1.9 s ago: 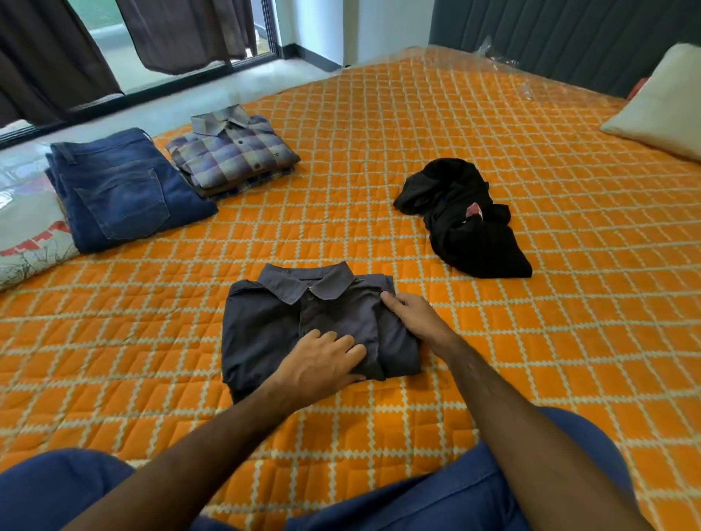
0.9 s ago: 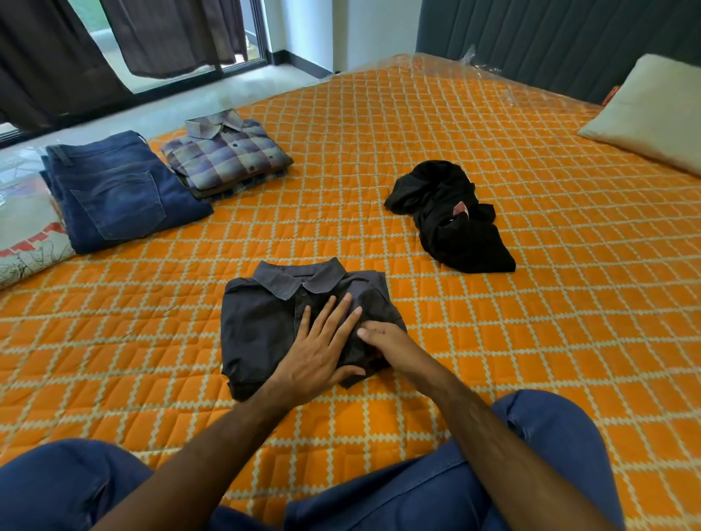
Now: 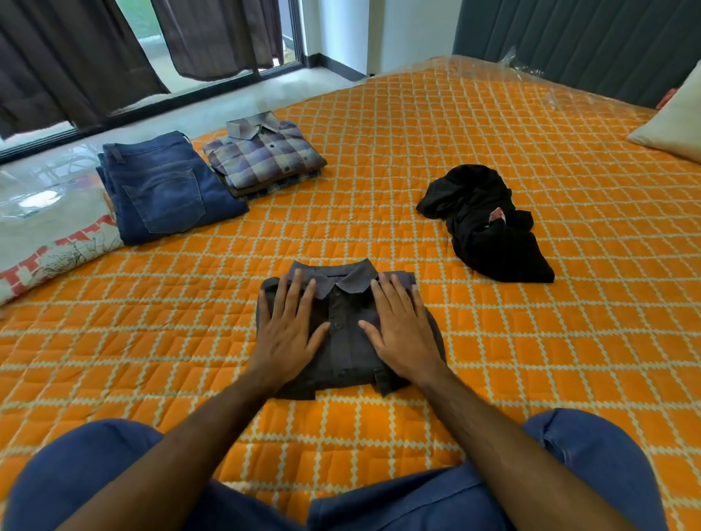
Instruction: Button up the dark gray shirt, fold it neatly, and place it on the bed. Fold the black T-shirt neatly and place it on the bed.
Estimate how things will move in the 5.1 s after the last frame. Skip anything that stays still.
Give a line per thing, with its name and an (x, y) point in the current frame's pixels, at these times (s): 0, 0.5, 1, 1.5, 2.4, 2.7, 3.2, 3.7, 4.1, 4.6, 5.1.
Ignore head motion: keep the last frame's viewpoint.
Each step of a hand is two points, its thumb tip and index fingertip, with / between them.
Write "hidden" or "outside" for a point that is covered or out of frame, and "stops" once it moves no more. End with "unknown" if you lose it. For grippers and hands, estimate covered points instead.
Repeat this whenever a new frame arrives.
dark gray button-up shirt: (344, 331) (338, 328) (292, 202) (253, 137) (267, 131) stops
black printed T-shirt: (485, 223) (485, 223) (485, 223) (485, 223) (484, 236) (462, 242) (359, 262) (400, 221) (367, 304) (383, 319) (371, 310)
left hand: (327, 323)/(311, 284) (288, 308)/(266, 312) (255, 184)/(252, 181) (245, 156)/(232, 139) (323, 210)/(324, 191) (431, 243)/(432, 212) (316, 233)/(329, 235) (225, 158)/(212, 101) (263, 319)/(263, 316) (379, 322)/(410, 288) (380, 281)/(373, 256)
right hand: (363, 319)/(379, 281) (386, 294)/(408, 303) (343, 185)/(348, 180) (274, 141)/(283, 130) (439, 207)/(466, 184) (448, 232)/(459, 223) (422, 216)/(397, 180) (470, 230)/(452, 186) (426, 325)/(417, 313) (403, 338)/(391, 315) (380, 312)/(384, 271)

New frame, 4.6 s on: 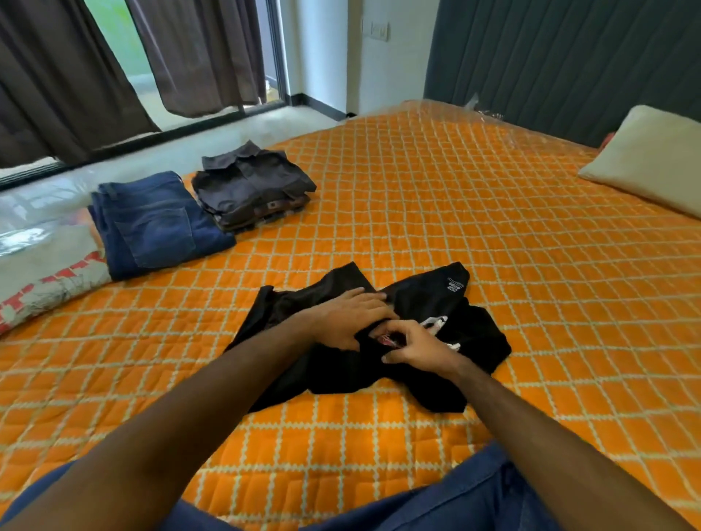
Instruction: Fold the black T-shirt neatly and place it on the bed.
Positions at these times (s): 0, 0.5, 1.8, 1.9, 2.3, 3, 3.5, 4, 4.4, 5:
black printed T-shirt: (367, 345) (352, 336) (322, 240) (321, 237) (308, 223) (335, 306) (332, 340) (334, 341) stops
left hand: (363, 349)/(390, 316) (362, 311)/(355, 288) (103, 137)/(87, 114) (83, 127)/(57, 106) (89, 135)/(78, 129) (148, 168)/(139, 157) (206, 210)/(205, 200) (204, 209)/(211, 207) (213, 287)/(215, 279) (190, 298)/(194, 294)
right hand: (385, 363)/(373, 341) (363, 339)/(366, 301) (460, 202)/(463, 176) (471, 196)/(472, 175) (504, 142)/(478, 144) (481, 197)/(459, 192) (414, 215)/(409, 214) (432, 213)/(424, 210) (453, 276)/(435, 272) (451, 297)/(436, 293)

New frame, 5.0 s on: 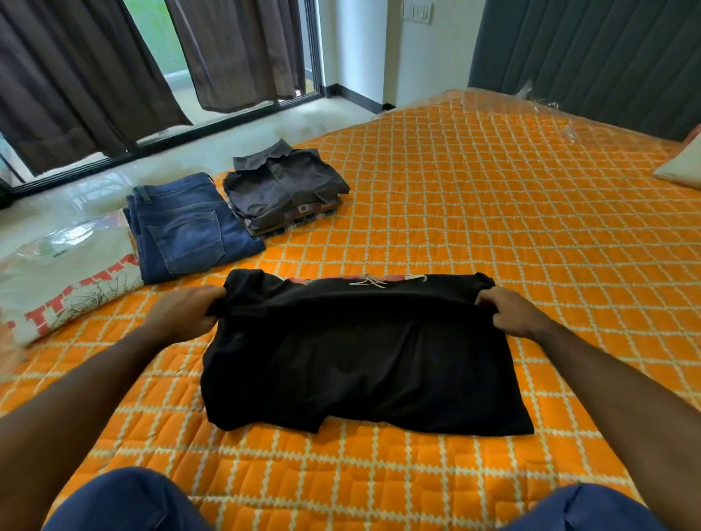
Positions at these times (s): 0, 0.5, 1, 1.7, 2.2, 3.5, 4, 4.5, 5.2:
black printed T-shirt: (364, 353) (356, 357) (340, 342) (332, 338) (353, 355) (344, 349) (342, 349) (343, 347) (342, 355)
left hand: (213, 312)/(217, 308) (224, 302)/(228, 272) (222, 263)/(224, 265) (265, 421)/(287, 373) (228, 360)/(245, 358) (204, 329)/(215, 344) (209, 351)/(207, 360) (220, 390)/(231, 368) (193, 401)/(205, 396)
right hand: (496, 320)/(480, 315) (384, 305)/(366, 305) (272, 291)/(272, 283) (319, 400)/(312, 365) (305, 405)/(287, 366) (294, 348)/(282, 335) (273, 381)/(254, 386) (295, 316)/(288, 312) (272, 416)/(278, 355)

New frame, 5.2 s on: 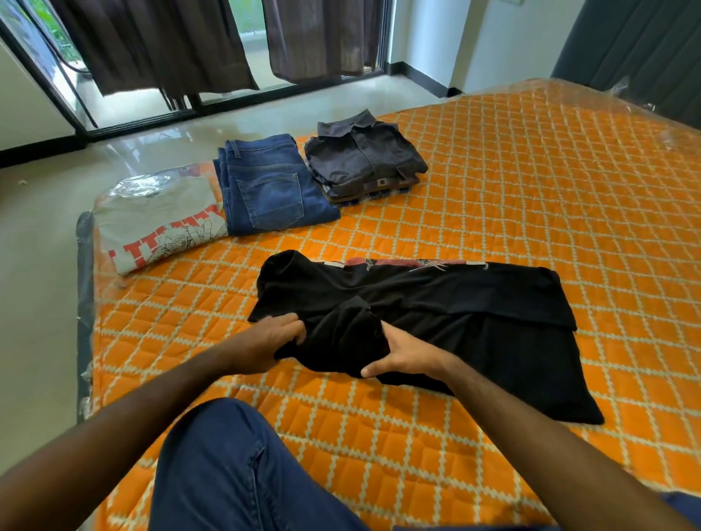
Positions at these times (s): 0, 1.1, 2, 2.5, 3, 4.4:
black printed T-shirt: (427, 328) (424, 332) (417, 311) (432, 313) (416, 308) (389, 309)
left hand: (280, 348)/(295, 344) (331, 378)/(352, 353) (317, 279)/(321, 269) (314, 330)/(284, 311) (260, 348)/(256, 344) (471, 337)/(465, 306)
right hand: (358, 373)/(359, 319) (540, 382)/(519, 369) (566, 330)/(545, 320) (342, 291)/(355, 281) (329, 265)/(328, 261) (544, 310)/(575, 320)

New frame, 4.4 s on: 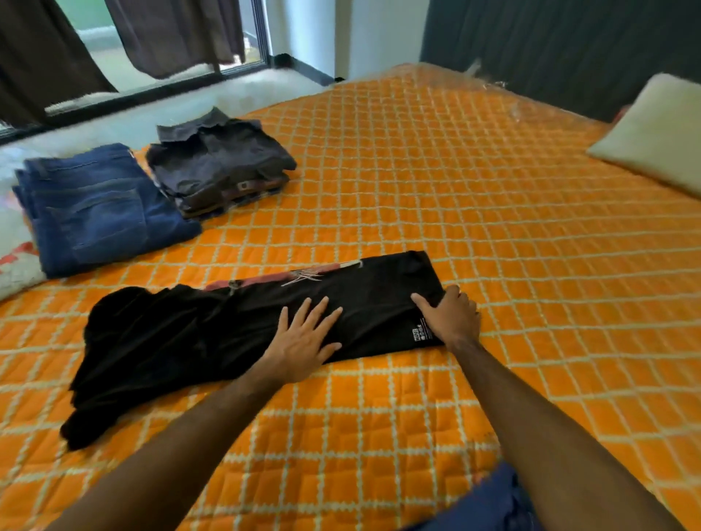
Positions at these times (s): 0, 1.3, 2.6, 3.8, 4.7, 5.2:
black printed T-shirt: (257, 328) (247, 336) (253, 333) (212, 353) (233, 341) (247, 360)
left hand: (341, 342)/(338, 307) (229, 312)/(221, 294) (256, 309)/(257, 277) (178, 355)/(151, 326) (203, 348)/(212, 350) (206, 347)/(187, 344)
right hand: (415, 295)/(447, 297) (322, 289)/(337, 286) (340, 305)/(336, 296) (257, 312)/(286, 312) (237, 386)/(233, 381) (275, 342)/(312, 340)

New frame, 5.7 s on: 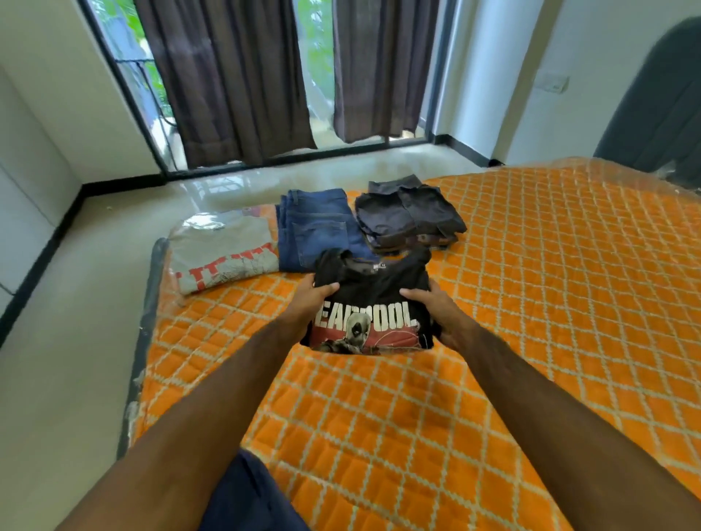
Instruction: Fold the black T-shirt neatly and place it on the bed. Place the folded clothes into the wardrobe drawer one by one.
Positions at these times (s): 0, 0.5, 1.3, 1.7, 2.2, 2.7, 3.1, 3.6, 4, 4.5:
black printed T-shirt: (369, 304) (228, 270) (266, 343) (255, 342) (268, 286) (290, 269) (290, 269) (290, 269) hidden hidden
left hand: (338, 285)/(330, 280) (192, 225)/(182, 222) (204, 248)/(184, 261) (207, 255)/(183, 256) (103, 217)/(91, 214) outside outside outside outside outside
right hand: (397, 294)/(405, 282) (249, 223)/(250, 212) (252, 247)/(262, 241) (251, 249)/(262, 243) (147, 202)/(169, 181) outside outside outside outside outside

